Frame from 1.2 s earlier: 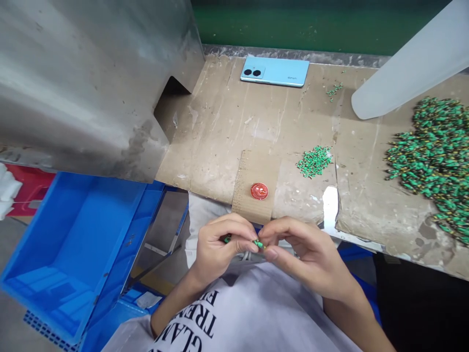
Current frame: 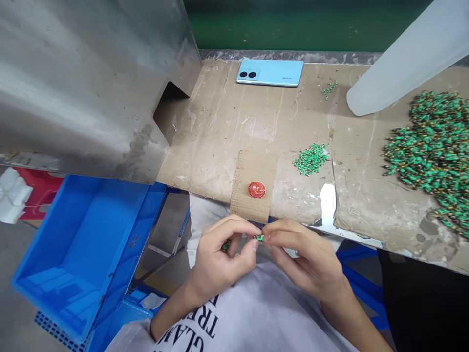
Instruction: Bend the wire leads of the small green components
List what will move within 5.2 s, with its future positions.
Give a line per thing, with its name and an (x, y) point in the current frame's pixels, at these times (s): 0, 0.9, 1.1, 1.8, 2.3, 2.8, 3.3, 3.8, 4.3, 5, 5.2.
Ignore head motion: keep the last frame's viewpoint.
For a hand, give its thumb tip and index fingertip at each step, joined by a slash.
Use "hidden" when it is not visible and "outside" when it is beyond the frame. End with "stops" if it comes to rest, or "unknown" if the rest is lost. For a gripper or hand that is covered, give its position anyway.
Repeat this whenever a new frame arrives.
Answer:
small green and gold component: (259, 238) (256, 238) (273, 237) hidden hidden hidden hidden hidden hidden hidden hidden
small green and gold component: (226, 246) (223, 245) (236, 242) (218, 221) (225, 224) (231, 226) (237, 228) (237, 229) (228, 219) (216, 206) (218, 209)
tiny green wire pin: hidden hidden hidden hidden hidden (325, 171) (300, 197) (267, 231) (266, 212) (264, 192) (263, 192)
left hand: (257, 240)/(262, 237) (251, 234)/(262, 239) (255, 236)/(260, 227) (225, 219)/(225, 212) (236, 220)/(236, 221) (241, 220)/(247, 227) (270, 227)/(269, 228) (275, 229)/(267, 234) (262, 225)/(261, 235) (221, 205)/(222, 191) (226, 210)/(225, 199)
right hand: (269, 244)/(259, 246) (269, 248)/(258, 245) (285, 239)/(280, 239) (329, 174)/(330, 172) (320, 169)/(318, 173) (326, 174)/(325, 175) (271, 227)/(262, 232) (274, 230)/(265, 233) (268, 225)/(258, 230) (269, 196)/(265, 198) (268, 195)/(265, 198)

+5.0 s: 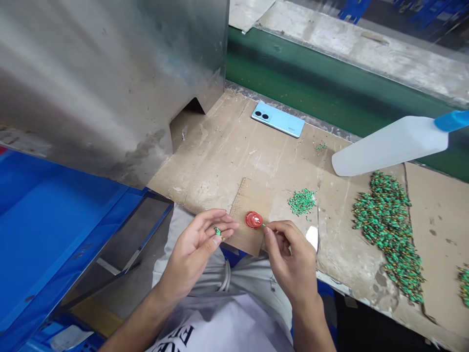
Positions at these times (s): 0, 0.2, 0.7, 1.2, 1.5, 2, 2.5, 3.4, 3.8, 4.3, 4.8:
small green and gold component: (218, 232) (221, 235) (224, 238) (214, 234) (216, 234) (219, 236) (236, 264) (243, 270) (245, 273) (243, 274) (241, 272)
tiny green wire pin: (264, 225) (263, 224) (264, 224) (253, 231) (247, 235) (236, 242) (241, 260) hidden hidden hidden hidden
left hand: (224, 232)/(227, 217) (229, 239)/(230, 227) (228, 239)/(228, 229) (218, 235)/(221, 232) (220, 235)/(223, 230) (226, 239)/(223, 234) (247, 270)/(237, 264) (255, 275)/(243, 270) (257, 280)/(244, 273) (252, 283)/(242, 273) (252, 280)/(238, 274)
right hand: (268, 229)/(264, 231) (267, 228)/(264, 231) (269, 229)/(265, 232) (237, 238)/(233, 244) (237, 236)/(235, 242) (241, 246)/(236, 252) (243, 258)/(240, 266) (248, 262)/(245, 275) (248, 265)/(246, 276) (248, 273)/(241, 278) (245, 279)/(240, 279)

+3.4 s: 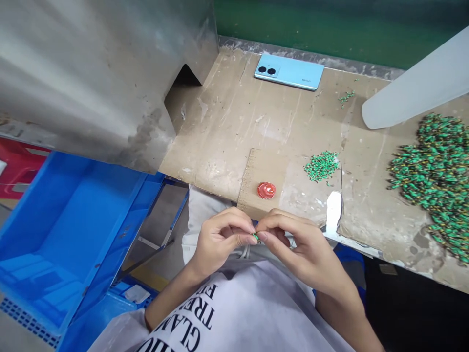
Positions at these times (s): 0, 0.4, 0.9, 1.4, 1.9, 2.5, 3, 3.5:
left hand: (267, 240)/(256, 237) (269, 244)/(257, 239) (264, 247)/(254, 239) (264, 245)/(250, 241) (272, 257)/(259, 243) (255, 240)/(264, 241) (253, 238)/(256, 242) (266, 247)/(250, 236)
right hand: (260, 229)/(258, 241) (260, 232)/(259, 242) (260, 239)/(254, 243) (258, 244)/(252, 244) (267, 245)/(260, 249) stops

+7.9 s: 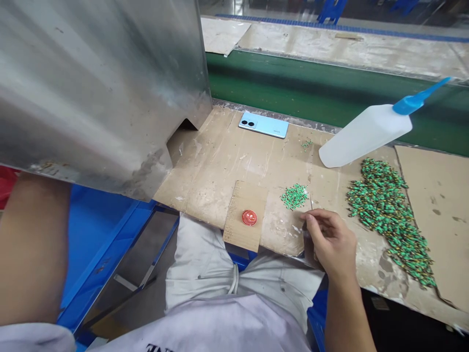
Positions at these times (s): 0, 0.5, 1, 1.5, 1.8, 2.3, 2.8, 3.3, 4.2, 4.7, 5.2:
tiny green wire pin: hidden hidden hidden (269, 245) (261, 245) (252, 258) (256, 236) (259, 219) (257, 220) (237, 239) (235, 247)
small green and gold component: hidden hidden hidden (242, 244) (251, 259) (252, 262) (250, 264) (240, 258) (237, 248) (216, 236) (224, 246)
handful of green and gold components: hidden hidden hidden (230, 265) (224, 262) (228, 274) (220, 265) (212, 257) (211, 255) (197, 248) (207, 258)
right hand: (307, 216)/(306, 215) (305, 217)/(305, 215) (302, 226)/(302, 224) (271, 246)/(267, 245) (263, 245)/(260, 244) (255, 262)/(250, 260) (254, 263)/(254, 271) (262, 222)/(260, 226) (259, 222)/(258, 226) (242, 240)/(240, 247) (238, 236)/(238, 244)

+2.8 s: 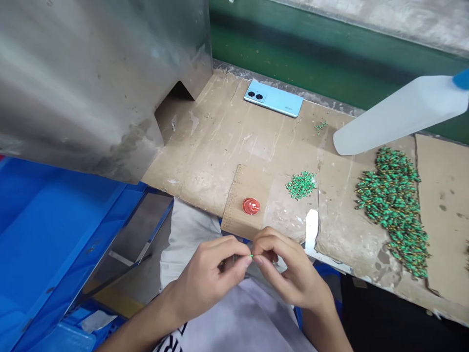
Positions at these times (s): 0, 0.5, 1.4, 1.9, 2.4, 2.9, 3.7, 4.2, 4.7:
tiny green wire pin: (258, 227) (261, 208) (259, 209) (235, 229) (235, 237) (234, 249) hidden hidden hidden
small green and gold component: (251, 257) (241, 252) (237, 240) (213, 224) (221, 234) (222, 254) (234, 263) stops
handful of green and gold components: (218, 258) (209, 249) (208, 246) (192, 236) (202, 245) (191, 254) (201, 260) (203, 258) (205, 256)
left hand: (249, 256)/(249, 268) (249, 255)/(241, 254) (242, 241)/(242, 236) (214, 225)/(216, 220) (223, 236)/(226, 230) (229, 257)/(224, 252) (243, 267)/(238, 262) (245, 269)/(238, 264) (241, 270)/(233, 264)
right hand: (256, 256)/(255, 265) (265, 212)/(261, 216) (262, 211)/(259, 215) (241, 230)/(239, 237) (237, 225)/(236, 233) (235, 251)/(236, 259) (237, 259)/(237, 266) (236, 258)/(237, 266) (236, 264)/(234, 270)

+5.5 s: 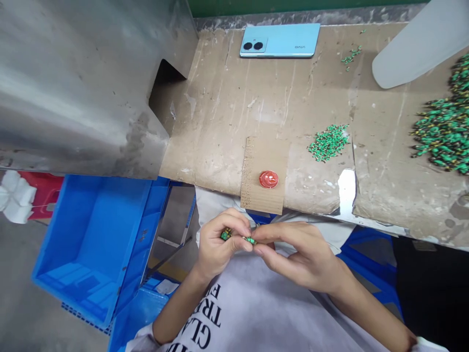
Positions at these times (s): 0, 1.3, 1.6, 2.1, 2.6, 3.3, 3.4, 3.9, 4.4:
small green and gold component: (250, 240) (261, 240) (258, 241) (259, 242) (266, 237) (265, 246) (263, 247) (370, 179) hidden
handful of green and gold components: (226, 234) (226, 248) (229, 246) (231, 245) (231, 244) (231, 244) (231, 244) (231, 224) (231, 208)
left hand: (257, 250)/(249, 239) (265, 246)/(268, 238) (251, 243)/(259, 242) (252, 245)/(257, 248) (275, 250)/(263, 229) (276, 255)/(247, 244) (275, 252)/(246, 243) (239, 204)/(244, 216) (237, 209)/(237, 195)
right hand: (254, 247)/(248, 247) (273, 246)/(261, 250) (271, 247)/(258, 253) (269, 246)/(259, 256) (276, 242)/(269, 242) (272, 250)/(265, 249) (271, 249)/(266, 248) (375, 187)/(372, 181) (334, 162)/(330, 160)

